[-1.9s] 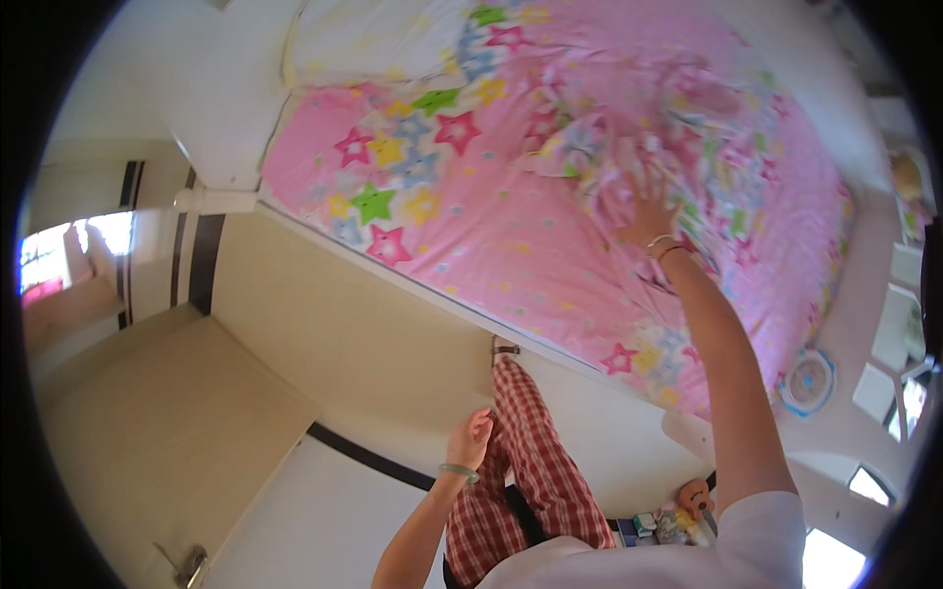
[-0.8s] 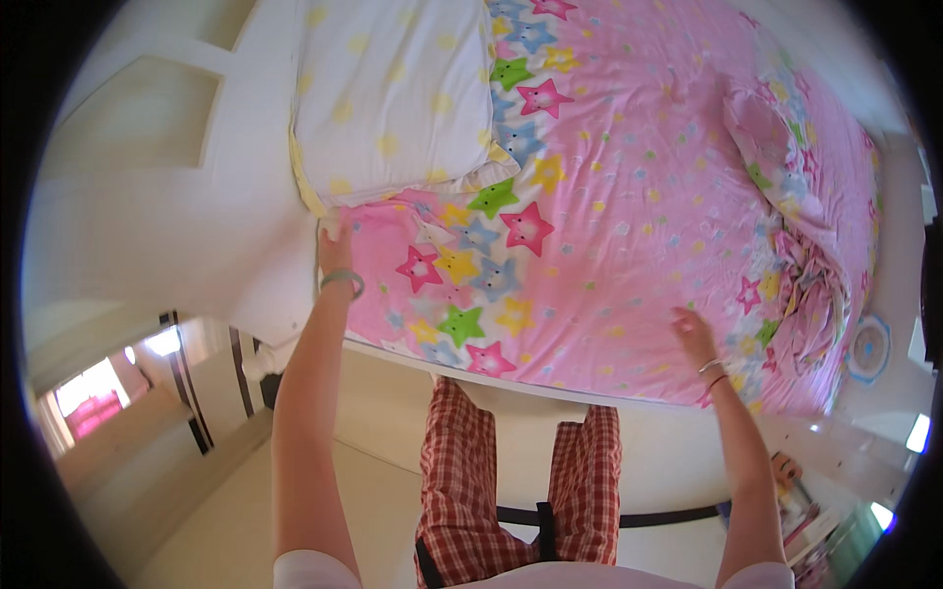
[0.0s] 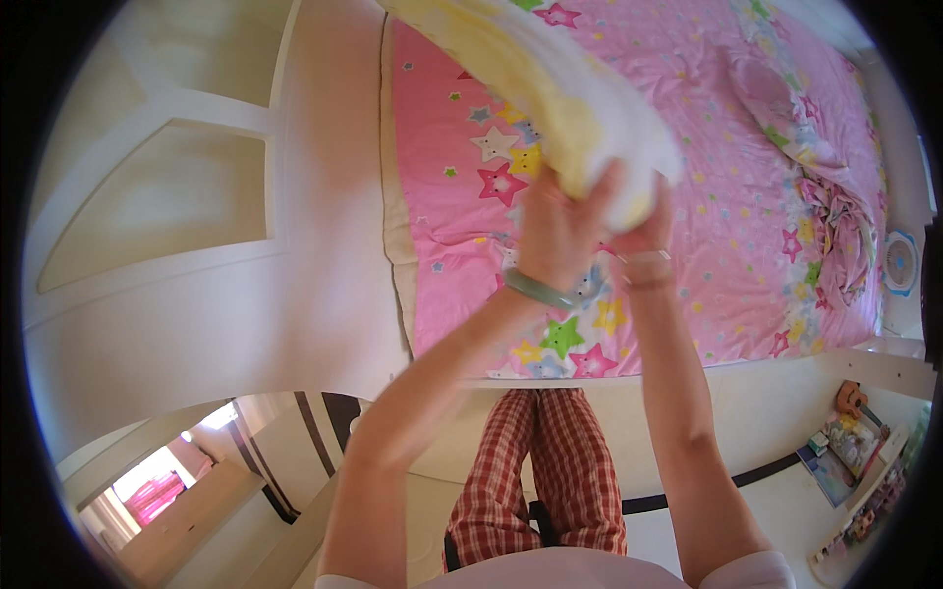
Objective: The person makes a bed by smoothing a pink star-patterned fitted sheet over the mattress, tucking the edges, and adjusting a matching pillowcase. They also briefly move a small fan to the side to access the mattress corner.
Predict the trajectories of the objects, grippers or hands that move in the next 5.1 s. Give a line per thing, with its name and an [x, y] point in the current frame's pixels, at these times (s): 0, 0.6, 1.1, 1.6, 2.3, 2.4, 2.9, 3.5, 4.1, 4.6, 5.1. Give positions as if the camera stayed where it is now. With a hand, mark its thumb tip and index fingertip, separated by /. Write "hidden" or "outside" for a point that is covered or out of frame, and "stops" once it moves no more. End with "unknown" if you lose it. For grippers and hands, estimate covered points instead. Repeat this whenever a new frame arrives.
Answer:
white pillow with yellow dots: [538, 81] [672, 243] stops
pink star-patterned bed sheet: [693, 206] [693, 206] [517, 229] [520, 265] [520, 218] [516, 223] [509, 199] [507, 216] [494, 235] [520, 198] [493, 160]
left hand: [621, 165]/[605, 144] [474, 265]/[478, 264] [404, 237]/[421, 230] [411, 236]/[428, 236] [384, 248]/[379, 249] [386, 245]/[381, 246] [392, 178]/[392, 186] [370, 70]/[345, 77] [379, 81]/[361, 60] [410, 135]/[380, 124] [405, 131]/[374, 132]
right hand: [655, 168]/[624, 151] [698, 362]/[699, 349] [422, 352]/[435, 344] [457, 379]/[456, 364] [445, 407]/[444, 398] [441, 407]/[442, 399] [450, 385]/[455, 382] [409, 359]/[410, 355] [502, 342]/[498, 312] [463, 410]/[443, 395] [575, 137]/[581, 109]

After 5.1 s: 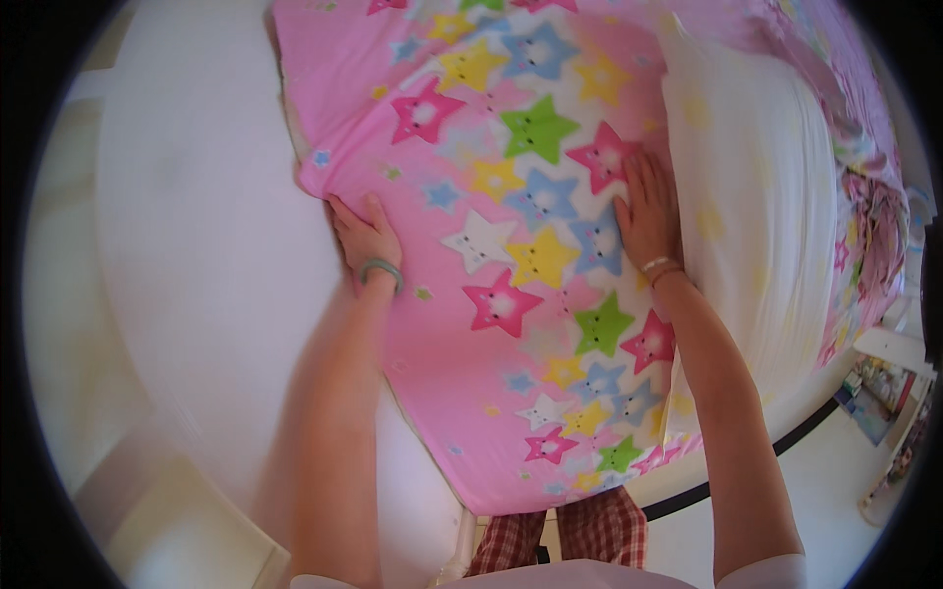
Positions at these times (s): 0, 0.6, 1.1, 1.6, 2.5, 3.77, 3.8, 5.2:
pink star-patterned bed sheet: [508, 236] [531, 84] [506, 87] [442, 52] [449, 66] [501, 96] [494, 96] [469, 63]
left hand: [371, 195]/[328, 196] [364, 193]/[336, 199] [373, 192]/[345, 196] [376, 201]/[349, 207] [367, 195]/[338, 202] [361, 191]/[335, 195] [362, 191]/[336, 196] [356, 190]/[331, 185]
right hand: [620, 197]/[631, 157] [632, 219]/[634, 176] outside outside [290, 25]/[288, 11] [297, 92]/[296, 80] [296, 83]/[290, 70] outside

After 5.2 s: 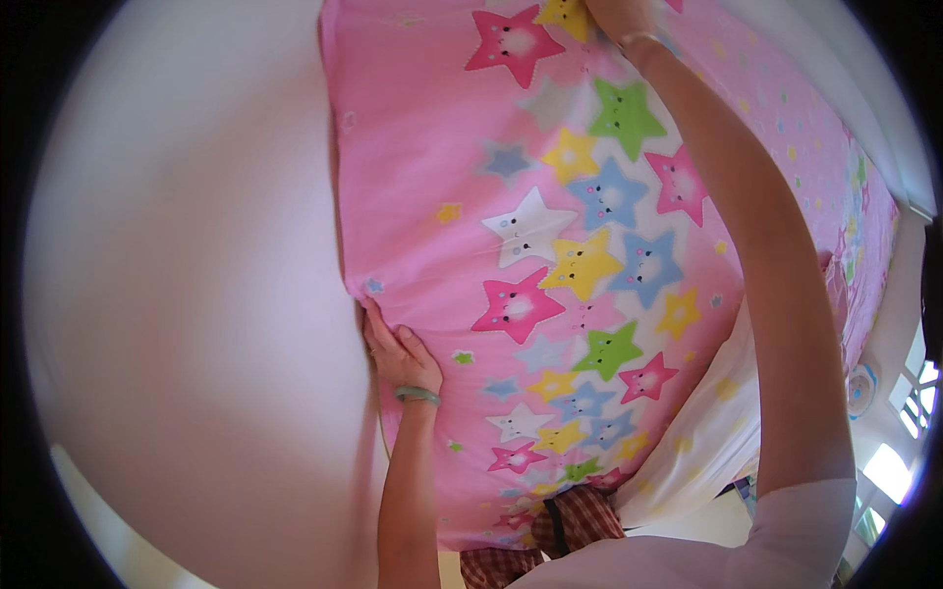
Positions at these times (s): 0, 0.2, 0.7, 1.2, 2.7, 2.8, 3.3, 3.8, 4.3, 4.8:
pink star-patterned bed sheet: [589, 265] [573, 280] [559, 308] [602, 336] [555, 432] [552, 422] [529, 443] [512, 435] [512, 449] [527, 416]
left hand: [402, 325]/[367, 300] [400, 329]/[365, 304] [402, 326]/[362, 302] [385, 333]/[350, 307] [428, 456]/[400, 443] [420, 448]/[396, 431] [424, 473]/[441, 457] [408, 466]/[432, 452] [418, 474]/[422, 471] [414, 457]/[409, 453]
right hand: outside [456, 111]/[436, 47] [391, 112]/[382, 59] [376, 309]/[367, 261] [465, 444]/[458, 433] [464, 460]/[458, 452] [444, 527]/[453, 517] [426, 514]/[442, 505] [439, 507]/[441, 500] [436, 510]/[427, 503]

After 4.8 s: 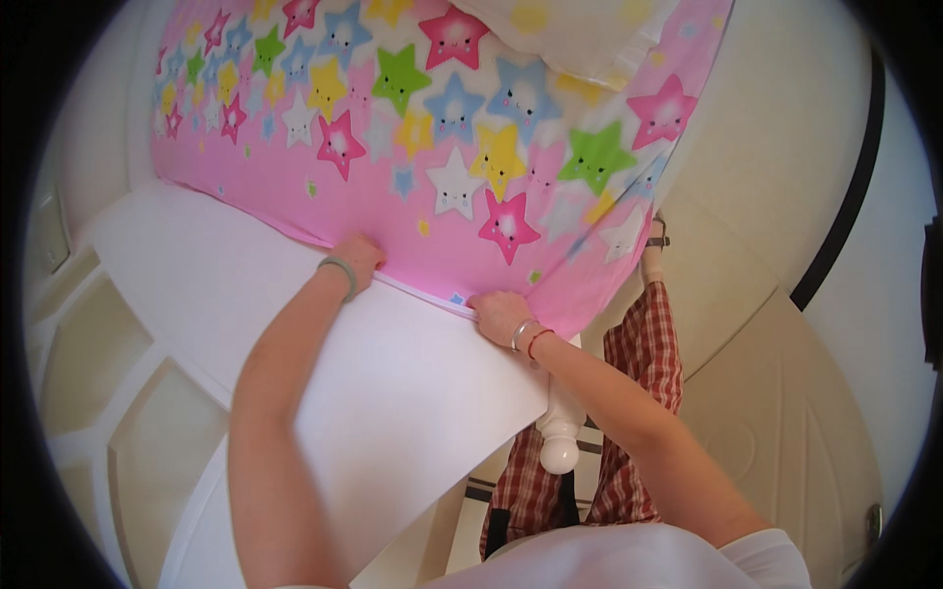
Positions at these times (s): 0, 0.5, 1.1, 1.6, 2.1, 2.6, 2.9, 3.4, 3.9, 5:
pink star-patterned bed sheet: [427, 133] [438, 137] [438, 138] [432, 129] [414, 136] [421, 129] [408, 127] [391, 115] [425, 128] [390, 117]
left hand: [368, 264]/[373, 266] [369, 263]/[376, 258] [545, 294]/[543, 270] [522, 360]/[498, 313] [536, 343]/[513, 306] [384, 192]/[345, 189] [373, 226]/[343, 234] [269, 214]/[255, 210] [284, 210]/[267, 198] [237, 201]/[240, 209]
right hand: [483, 312]/[474, 312] [491, 321]/[486, 313] [584, 230]/[598, 226] [518, 304]/[518, 294] [593, 352]/[601, 345] [564, 337]/[536, 324] [596, 355]/[570, 344] [428, 297]/[407, 280] [407, 274]/[407, 267] [319, 247]/[305, 230]

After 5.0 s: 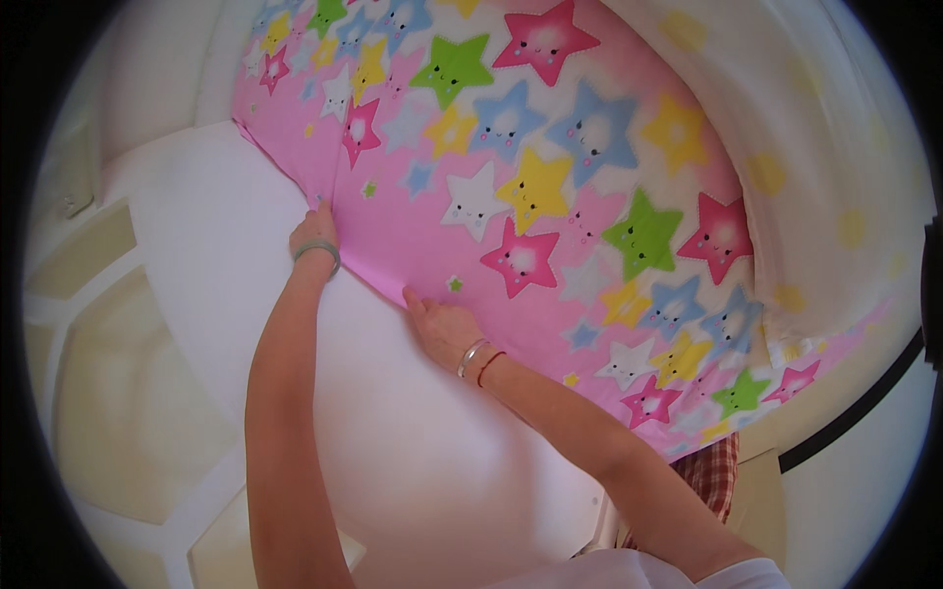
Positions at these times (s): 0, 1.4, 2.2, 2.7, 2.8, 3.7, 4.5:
pink star-patterned bed sheet: [545, 199] [395, 86] [377, 48] [496, 137] [495, 140] [484, 109] [774, 89]
left hand: [325, 209]/[323, 215] [331, 194]/[328, 201] [284, 114]/[270, 121] [337, 151]/[314, 167] [331, 152]/[312, 169] [330, 80]/[302, 78] [350, 177]/[325, 173]
right hand: [425, 320]/[411, 290] [426, 274]/[395, 242] [427, 264]/[399, 229] [469, 346]/[451, 317] [499, 366]/[482, 338] [358, 145]/[347, 113] [562, 369]/[531, 341]

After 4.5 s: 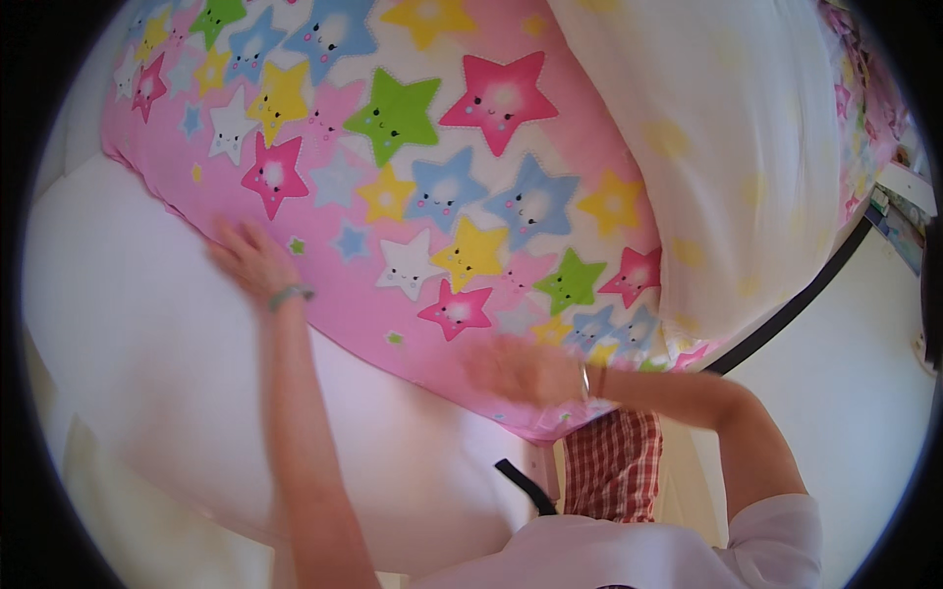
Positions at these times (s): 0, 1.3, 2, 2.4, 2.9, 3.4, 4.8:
white pillow with yellow dots: [722, 147] [670, 123] [508, 98] [299, 147] [306, 150] [290, 139] [271, 120]
left hand: [247, 221]/[214, 218] [517, 163]/[499, 148] [302, 239]/[291, 185] [200, 288]/[193, 281] [240, 303]/[206, 298] [448, 357]/[401, 350] [420, 332]/[387, 329]
right hand: [507, 390]/[479, 376] [804, 241]/[786, 235] [736, 315]/[746, 279] [488, 265]/[488, 236] [558, 261]/[594, 213] [539, 179]/[509, 170] [607, 381]/[596, 372]

